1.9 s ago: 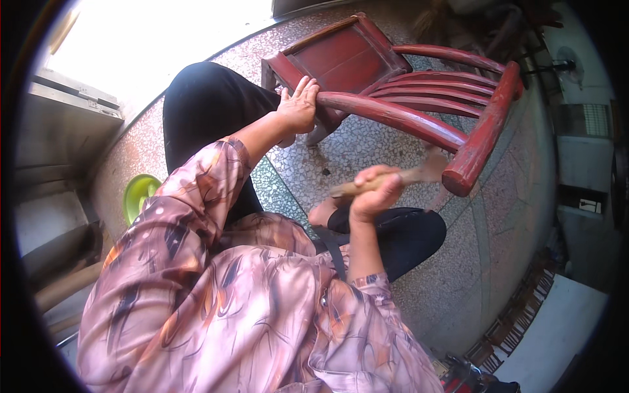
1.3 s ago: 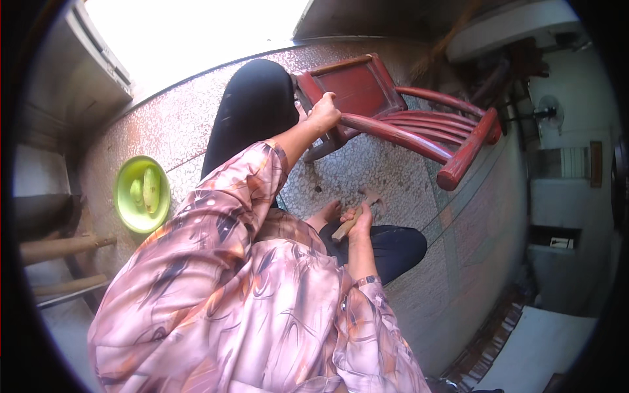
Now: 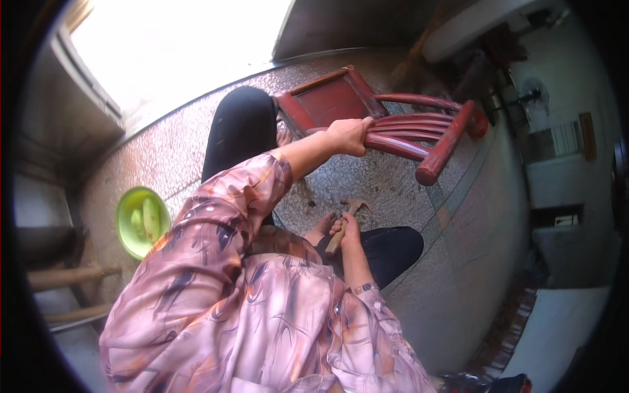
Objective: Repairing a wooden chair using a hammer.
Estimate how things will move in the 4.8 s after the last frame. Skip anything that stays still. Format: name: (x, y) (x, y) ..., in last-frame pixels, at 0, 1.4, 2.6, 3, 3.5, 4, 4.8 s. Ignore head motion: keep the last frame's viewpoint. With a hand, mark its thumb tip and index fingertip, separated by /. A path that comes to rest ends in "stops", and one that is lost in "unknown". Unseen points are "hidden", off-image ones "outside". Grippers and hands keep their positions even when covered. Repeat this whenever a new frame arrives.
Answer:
red wooden chair: (369, 120) (396, 92) (372, 71) (367, 64) (360, 52) (356, 42) (365, 65)
claw hammer with wooden handle: (345, 220) (337, 213) (348, 212) (350, 210) stops
left hand: (360, 151)/(371, 132) (427, 57)/(425, 58) (408, 12)/(406, 14) (412, 8)/(409, 13) (416, 0)/(413, 2) outside (407, 11)/(402, 8)
right hand: (344, 212)/(343, 218) (331, 210)/(329, 216) (340, 212)/(338, 216) (341, 216)/(340, 216) stops

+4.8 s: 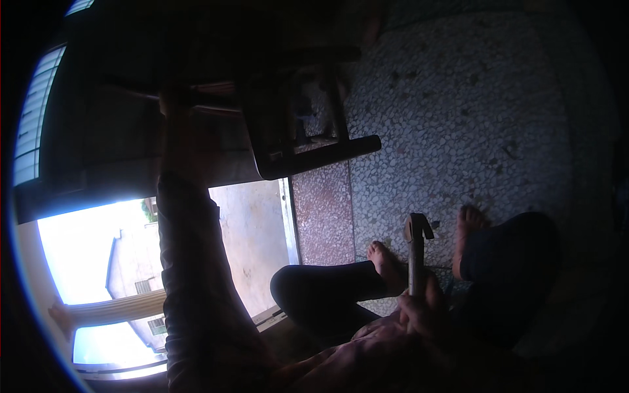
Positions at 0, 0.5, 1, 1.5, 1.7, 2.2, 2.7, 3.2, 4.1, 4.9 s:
red wooden chair: (263, 110) (275, 105) (277, 96) (331, 76) (334, 72) (313, 78) (301, 73) (301, 73) (301, 73) (311, 75)
claw hammer with wooden handle: (416, 257) (414, 263) (408, 267) (411, 262) (420, 257) (407, 259) (404, 272) (385, 218) (414, 157) (417, 138)
left hand: (177, 86)/(177, 90) (204, 68)/(197, 66) (220, 38)/(218, 43) outside/(300, 7) (312, 1)/(304, 6) (301, 135)/(288, 124) (360, 237)/(362, 228) (354, 223)/(355, 210) (315, 116)/(334, 115) (369, 104)/(377, 98)
right hand: (401, 299)/(408, 276) (402, 302)/(408, 280) (401, 302)/(404, 281) (404, 297)/(409, 272) (405, 296)/(408, 271) (399, 297)/(401, 275) (395, 297)/(402, 281) (389, 247)/(388, 222) (404, 181)/(407, 163) (409, 163)/(411, 145)

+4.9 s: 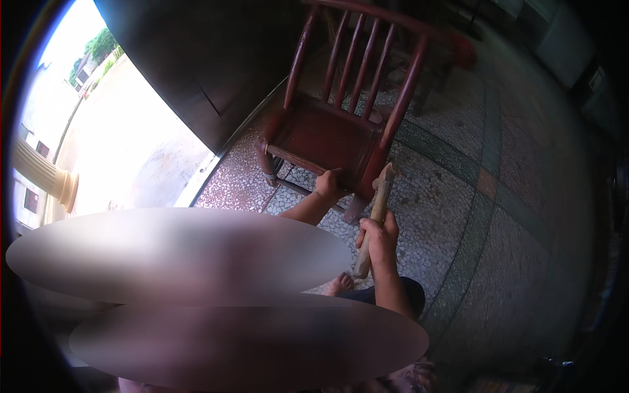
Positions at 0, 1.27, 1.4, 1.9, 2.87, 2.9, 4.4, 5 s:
red wooden chair: (329, 120) (326, 128) (328, 131) (358, 126) (329, 116) (330, 113) (340, 96) (340, 96)
claw hammer with wooden handle: (377, 211) (379, 207) (380, 205) (389, 195) (360, 216) (359, 214) (197, 193) (178, 194)
left hand: (340, 168)/(347, 169) (282, 118)/(272, 116) (282, 126)/(273, 126) (320, 156)/(303, 148) (302, 144)/(292, 150) (302, 140)/(292, 146) (211, 195)/(210, 203) (181, 184)/(171, 193)
right hand: (365, 221)/(370, 213) (365, 219)/(370, 210) (366, 213)/(372, 204) (377, 201)/(386, 190) (345, 229)/(357, 213) (343, 229)/(355, 213) (399, 219)/(398, 214) (395, 267)/(398, 266)

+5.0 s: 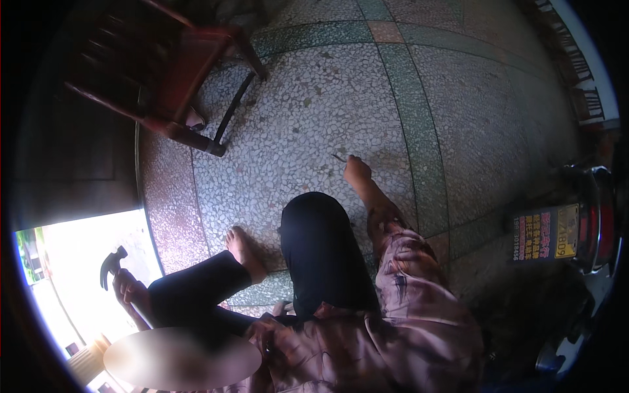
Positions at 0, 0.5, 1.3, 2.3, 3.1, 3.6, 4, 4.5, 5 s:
claw hammer with wooden handle: (122, 282) (125, 282) (142, 278) (165, 267) (193, 243) (214, 199) (224, 168) (213, 155) (287, 183)
left hand: (116, 273)/(118, 287) (118, 273)/(119, 282) (130, 260)/(131, 267) (145, 253)/(149, 251) (208, 261)/(190, 237) (182, 269)/(177, 264) (186, 306)/(183, 305) (166, 281)/(169, 274) (77, 95)/(67, 87)
right hand: (348, 166)/(350, 163) (337, 165)/(340, 163) (319, 120)/(309, 128) (220, 268)/(231, 279) (225, 275)/(231, 269) (233, 240)/(242, 230) (219, 188)/(232, 193) (212, 184)/(216, 183) (275, 220)/(284, 217)

